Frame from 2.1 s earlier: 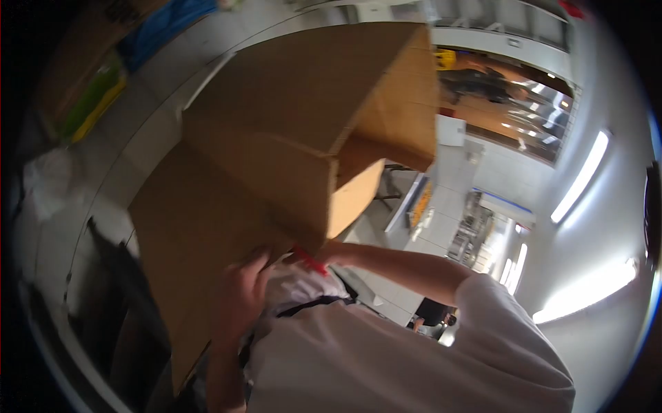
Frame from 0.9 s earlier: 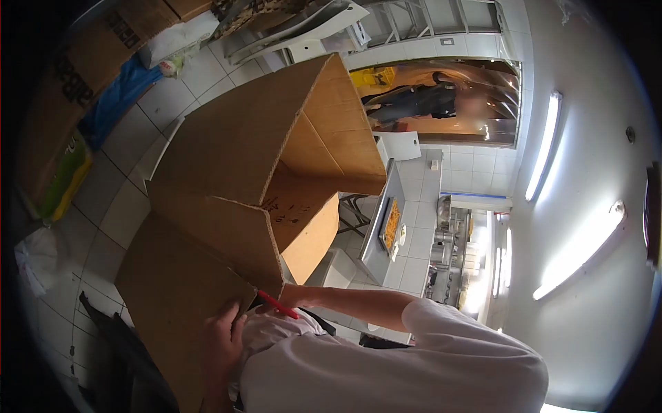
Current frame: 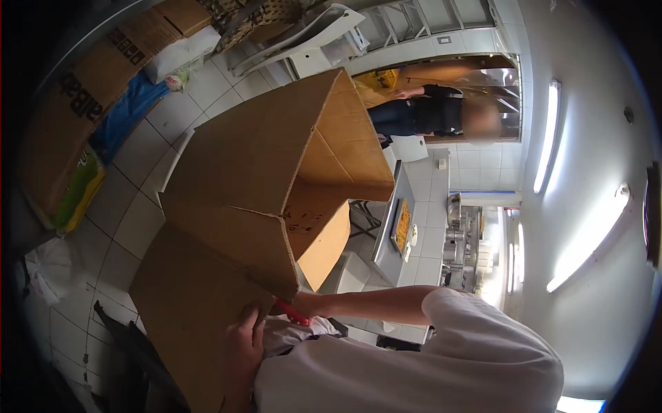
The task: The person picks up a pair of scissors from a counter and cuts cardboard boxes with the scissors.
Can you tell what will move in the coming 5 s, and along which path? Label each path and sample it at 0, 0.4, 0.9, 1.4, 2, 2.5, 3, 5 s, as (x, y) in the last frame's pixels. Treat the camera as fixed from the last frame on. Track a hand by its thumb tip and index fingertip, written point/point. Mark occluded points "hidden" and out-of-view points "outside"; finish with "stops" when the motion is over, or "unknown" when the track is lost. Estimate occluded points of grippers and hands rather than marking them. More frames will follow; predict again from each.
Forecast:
large brown cardboard box: (253, 206) (252, 210) (252, 203) (248, 197) (244, 179) (242, 177) (338, 140) hidden
red-handled scissors: (288, 310) (290, 307) (286, 303) (284, 306) (293, 273) (290, 274) (281, 256) hidden
left hand: (264, 319)/(257, 303) (262, 321)/(258, 306) (265, 317)/(260, 301) (271, 312)/(264, 294) (270, 279)/(265, 261) (269, 277)/(264, 259) (293, 255)/(292, 239) unknown
right hand: (271, 303)/(284, 312) (279, 308)/(294, 316) (271, 298)/(278, 310) (270, 301)/(263, 309) (281, 264)/(292, 279) (274, 265)/(288, 278) (283, 252)/(295, 273) unknown

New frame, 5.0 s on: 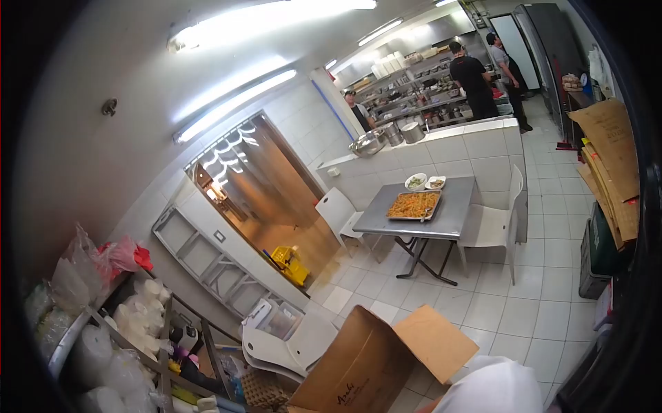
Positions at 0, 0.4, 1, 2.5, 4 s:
large brown cardboard box: hidden (370, 369) (357, 388) outside outside

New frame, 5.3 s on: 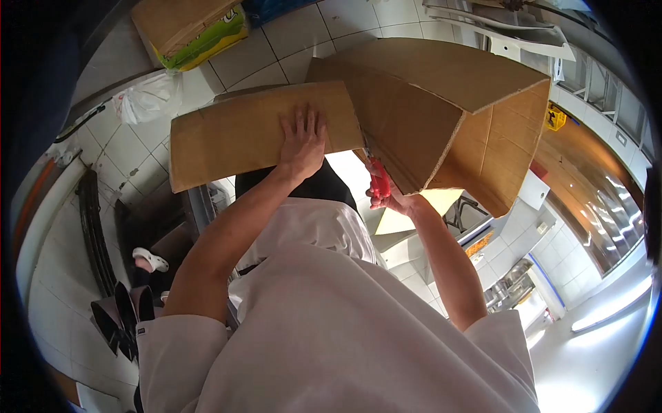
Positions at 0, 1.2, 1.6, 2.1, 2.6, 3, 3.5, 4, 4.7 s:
red-handled scissors: (376, 173) (366, 177) (367, 182) (370, 177) (368, 195) (353, 175) (366, 181) hidden hidden
left hand: (319, 142)/(321, 110) (312, 146)/(314, 113) (308, 148)/(310, 116) (311, 141)/(310, 108) (318, 143)/(315, 124) (315, 154)/(313, 136) (313, 162)/(314, 139) (309, 164)/(313, 138) (309, 159)/(316, 133)
right hand: (373, 161)/(371, 180) (358, 177)/(360, 182) (359, 186)/(364, 182) (359, 177)/(361, 183) (361, 173)/(363, 183) (355, 173)/(352, 185) (366, 173)/(366, 165) (357, 165)/(360, 165) (344, 158)/(344, 163)

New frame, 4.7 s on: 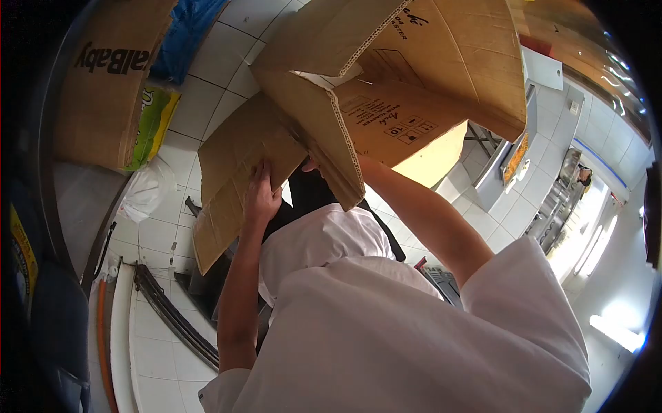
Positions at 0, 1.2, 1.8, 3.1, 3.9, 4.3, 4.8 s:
large brown cardboard box: (336, 93) (341, 97) (341, 90) (404, 71) (423, 62) (413, 58) (401, 81)
red-handled scissors: hidden (321, 168) (327, 177) (389, 113) (424, 108) (173, 75) (298, 77)
left hand: (279, 182)/(269, 157) (277, 180)/(270, 154) (263, 163)/(257, 143) (259, 135)/(249, 134) (276, 144)/(262, 141) (270, 141)/(258, 140) (288, 155)/(270, 158)
right hand: (309, 163)/(314, 165) (309, 158)/(312, 153) (323, 191)/(338, 194) (402, 117)/(388, 115) (410, 135)/(444, 131) (210, 110)/(239, 77) (306, 91)/(318, 83)

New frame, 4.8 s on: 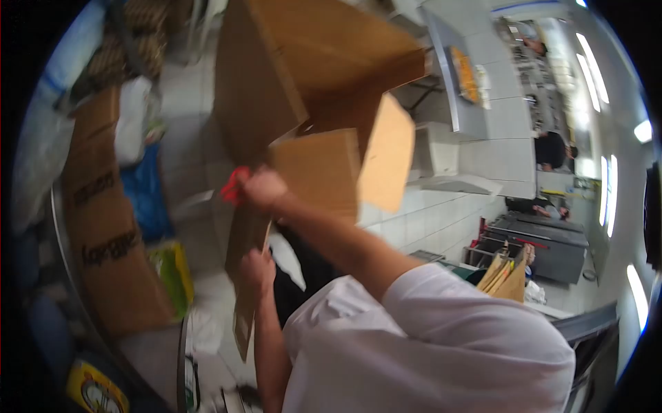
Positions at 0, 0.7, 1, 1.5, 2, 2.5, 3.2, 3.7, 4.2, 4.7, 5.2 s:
large brown cardboard box: (300, 124) (298, 180) (301, 192) (312, 215) (309, 216) (304, 218) (310, 200) (306, 195) (305, 200) (314, 195) (316, 205)
red-handled scissors: (234, 186) (257, 214) (267, 223) (275, 239) (277, 238) (282, 223) (300, 244) (297, 243) (308, 247) (302, 243) (312, 250)
left hand: (270, 242)/(262, 252) (276, 254)/(268, 251) (275, 265)/(272, 264) (272, 274)/(265, 270) (263, 266)/(257, 262) (269, 275)/(264, 276) (283, 264)/(278, 263) (292, 268)/(288, 267) (288, 266)/(284, 263) (292, 273)/(287, 264) (294, 274)/(290, 266)
right hand: (247, 190)/(250, 178) (261, 215)/(272, 206) (273, 225)/(283, 217) (281, 243)/(290, 239) (281, 242)/(292, 241) (284, 227)/(285, 231) (301, 233)/(326, 251) (290, 231)/(314, 249) (306, 249)/(321, 254) (296, 234)/(318, 246) (307, 249)/(325, 256)

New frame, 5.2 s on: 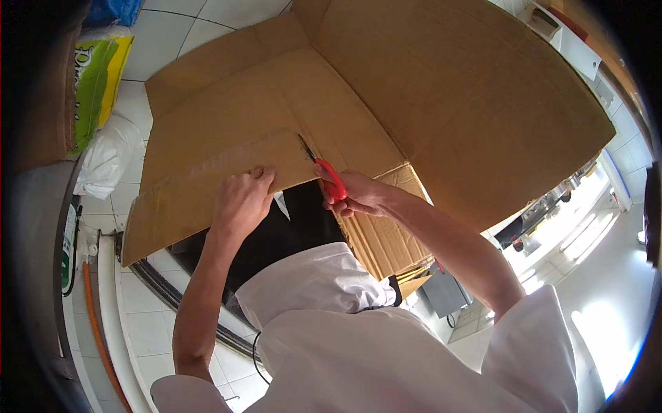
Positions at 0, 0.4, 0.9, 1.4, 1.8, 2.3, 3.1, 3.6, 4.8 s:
large brown cardboard box: (378, 119) (383, 127) (382, 127) (385, 131) (390, 128) (383, 126) (383, 123) (387, 124) (384, 113)
red-handled scissors: (323, 171) (325, 182) (325, 176) (321, 184) (326, 168) (320, 153) (312, 156) (308, 148) (302, 125)
left hand: (270, 186)/(271, 168) (272, 179)/(274, 161) (270, 187)/(274, 168) (267, 172)/(269, 154) (265, 160)/(264, 142) (265, 175)/(271, 157) (262, 171)/(267, 153) (256, 166)/(260, 149) (241, 151)/(246, 133)
right hand: (318, 167)/(334, 193) (321, 180)/(336, 207) (318, 177)/(335, 201) (316, 185)/(332, 210) (328, 159)/(335, 193) (320, 132)/(322, 165) (303, 155)/(312, 177) (298, 155)/(305, 166) (300, 131)/(301, 149)

